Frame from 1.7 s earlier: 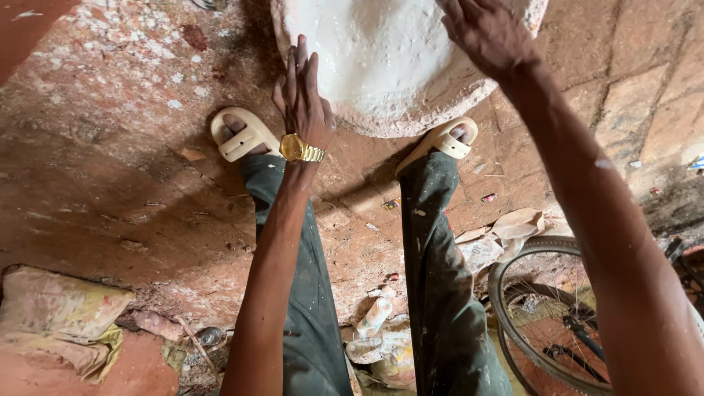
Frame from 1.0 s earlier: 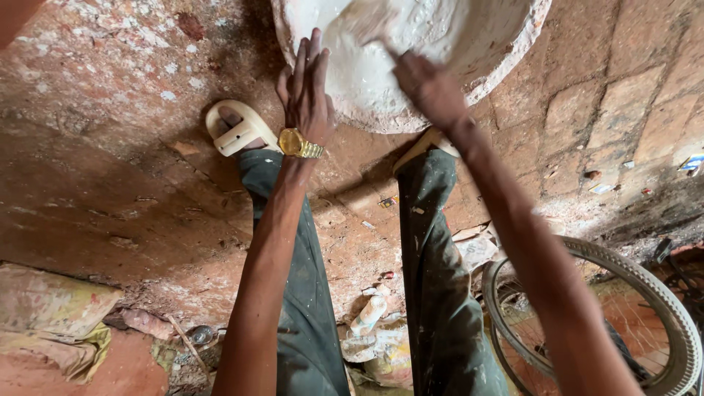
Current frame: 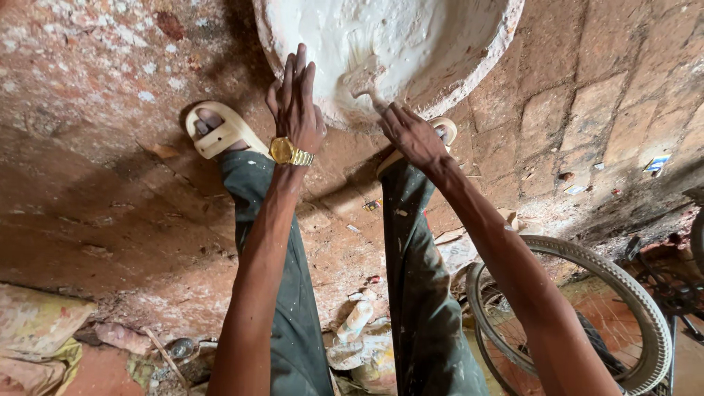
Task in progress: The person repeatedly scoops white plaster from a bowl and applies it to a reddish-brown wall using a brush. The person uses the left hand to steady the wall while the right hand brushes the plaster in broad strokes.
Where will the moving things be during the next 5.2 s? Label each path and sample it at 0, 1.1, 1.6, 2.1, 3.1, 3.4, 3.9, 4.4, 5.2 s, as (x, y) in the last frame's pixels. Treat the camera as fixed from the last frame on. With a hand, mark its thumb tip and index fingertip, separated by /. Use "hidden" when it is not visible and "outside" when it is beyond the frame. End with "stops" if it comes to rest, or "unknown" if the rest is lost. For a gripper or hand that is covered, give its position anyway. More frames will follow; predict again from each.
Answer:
plaster-coated paintbrush: (367, 86) (357, 77) outside (329, 101) (351, 93) (404, 4) (430, 54) (365, 64) (368, 60)
left hand: (309, 101)/(310, 58) (308, 96)/(305, 51) (304, 105)/(298, 60) (295, 86)/(295, 49) (300, 101)/(289, 51) (296, 96)/(290, 52) (302, 100)/(293, 50) (304, 99)/(291, 48) (307, 93)/(306, 42)
right hand: (373, 114)/(366, 85) (360, 136)/(356, 88) (427, 7)/outside (332, 108)/(329, 89) (351, 114)/(351, 98) outside (433, 84)/(431, 66) (366, 77)/(365, 66) (388, 61)/(374, 59)

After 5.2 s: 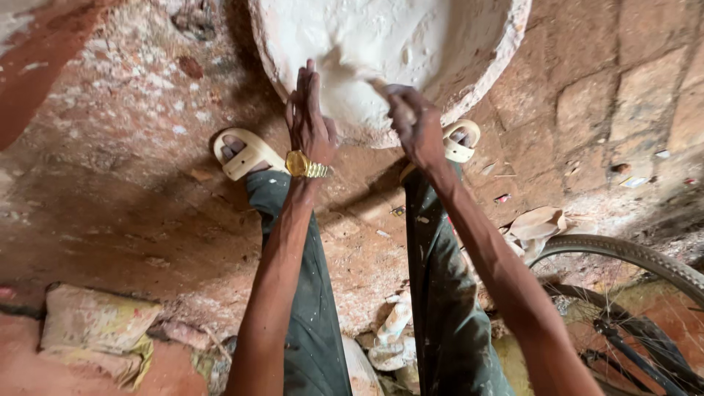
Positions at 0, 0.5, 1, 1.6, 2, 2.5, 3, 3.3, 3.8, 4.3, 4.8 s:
plaster-coated paintbrush: (370, 77) (399, 30) (387, 58) (396, 62) (415, 53) (489, 67) (437, 132) (495, 96) (485, 109) (579, 101) (673, 210)
left hand: (321, 110)/(311, 65) (323, 107)/(315, 59) (322, 98)/(306, 41) (353, 81)/(341, 23) (334, 96)/(323, 40) (278, 135)/(252, 87) (324, 153)/(295, 117) (329, 165)/(304, 134) (355, 146)/(344, 126) (357, 172)/(329, 158) (287, 312)/(275, 260)
right hand: (389, 77)/(377, 75) (418, 24)/(407, 15) (384, 70)/(383, 46) (374, 73)/(390, 27) (412, 68)/(418, 44) (496, 46)/(500, 49) (431, 141)/(427, 114) (534, 69)/(512, 77) (475, 127)/(486, 94) (553, 130)/(527, 86) outside

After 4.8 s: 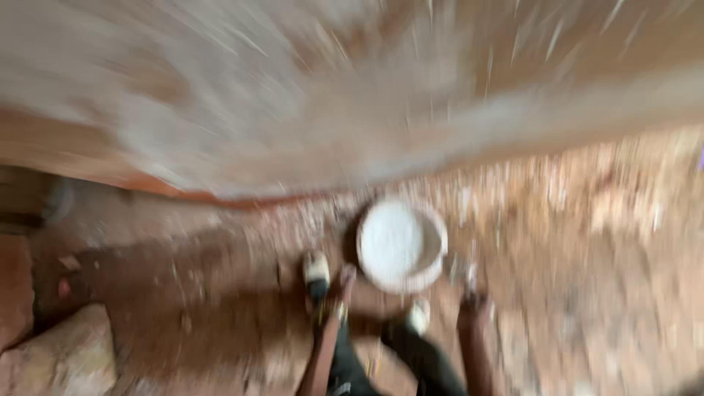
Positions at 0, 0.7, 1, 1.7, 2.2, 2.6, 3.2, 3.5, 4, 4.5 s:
plaster-coated paintbrush: (468, 275) (442, 184) (365, 148) (499, 89) (263, 155) (500, 89) (215, 168) (418, 82) (250, 89) (309, 59)
left hand: (355, 274)/(350, 268) (133, 364)/(142, 275) outside (103, 108)/(97, 51) (120, 92)/(54, 26) (122, 102)/(30, 22) (83, 151)/(3, 39) (93, 145)/(0, 37) (98, 140)/(2, 37) (98, 132)/(13, 42)
right hand: (486, 283)/(477, 283) (497, 216)/(471, 202) (430, 166)/(403, 154) (503, 135)/(509, 114) (290, 190)/(286, 173) (512, 162)/(490, 142) (250, 208)/(239, 191) (425, 129)/(417, 117) (269, 155)/(262, 134) (349, 110)/(336, 93)

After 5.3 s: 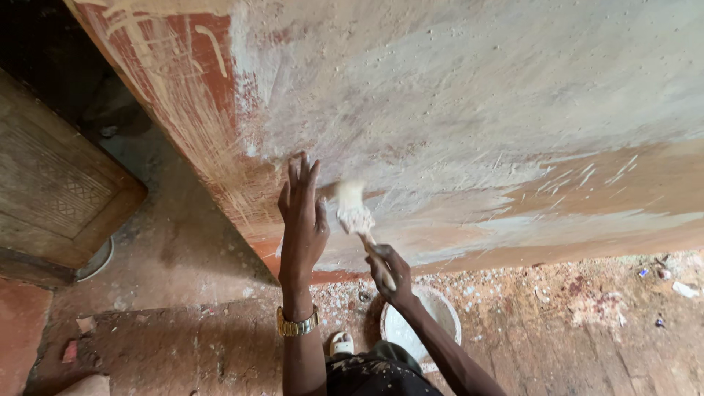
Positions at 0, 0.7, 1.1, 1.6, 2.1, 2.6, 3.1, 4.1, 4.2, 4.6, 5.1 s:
plaster-coated paintbrush: (357, 221) (477, 189) (354, 212) (523, 182) (343, 204) (494, 173) (422, 195) (404, 222) (387, 230) (531, 218) (383, 227)
left hand: (322, 197)/(316, 159) (323, 196)/(295, 157) (318, 192)/(292, 155) (323, 186)/(293, 148) (299, 192)/(294, 148) (298, 193)/(293, 151) (302, 190)/(292, 153) (318, 208)/(297, 180) (323, 212)/(304, 184) (352, 235)/(337, 206) (351, 222)/(338, 196)
right hand: (372, 259)/(368, 249) (479, 238)/(478, 225) (370, 251)/(364, 240) (523, 223)/(524, 211) (358, 242)/(354, 233) (487, 205)/(482, 205) (419, 229)/(414, 220) (411, 248)/(403, 240) (397, 255)/(391, 248) (531, 243)/(529, 231) (389, 252)/(387, 241)

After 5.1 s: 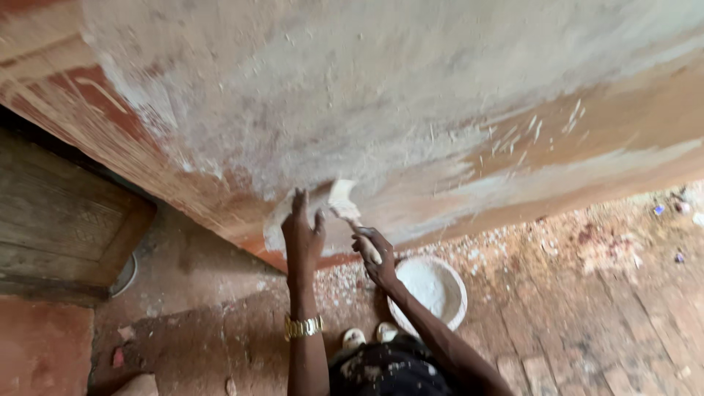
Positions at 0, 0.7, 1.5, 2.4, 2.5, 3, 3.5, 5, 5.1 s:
plaster-coated paintbrush: (347, 211) (515, 186) (533, 299) (623, 287) (618, 277) (538, 255) (493, 282) (469, 291) (472, 292)
left hand: (318, 211)/(302, 189) (324, 221)/(309, 199) (417, 299)/(422, 290) (490, 290)/(487, 284) (499, 279)/(497, 273) (482, 309)/(480, 303) (454, 315)/(447, 317) (449, 348)/(432, 337) (452, 352)/(436, 340)
right hand: (356, 234)/(351, 224) (518, 196)/(517, 189) (553, 323)/(543, 313) (651, 304)/(631, 295) (649, 292)/(626, 284) (563, 250)/(547, 253) (501, 277)/(498, 276) (465, 274)/(467, 283) (475, 279)/(472, 288)

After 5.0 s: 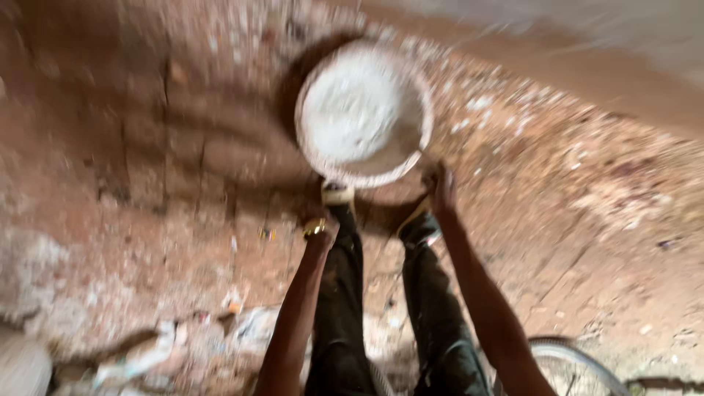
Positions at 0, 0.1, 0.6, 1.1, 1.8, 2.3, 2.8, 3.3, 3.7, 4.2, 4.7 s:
plaster-coated paintbrush: (427, 167) (430, 175) (524, 157) outside hidden hidden hidden hidden hidden hidden hidden
left hand: (347, 207)/(335, 181) (347, 215)/(337, 189) (380, 209)/(378, 170) (489, 327)/(526, 254) unknown
right hand: (443, 139)/(434, 154) (451, 160)/(435, 170) (546, 219)/(526, 207) outside unknown

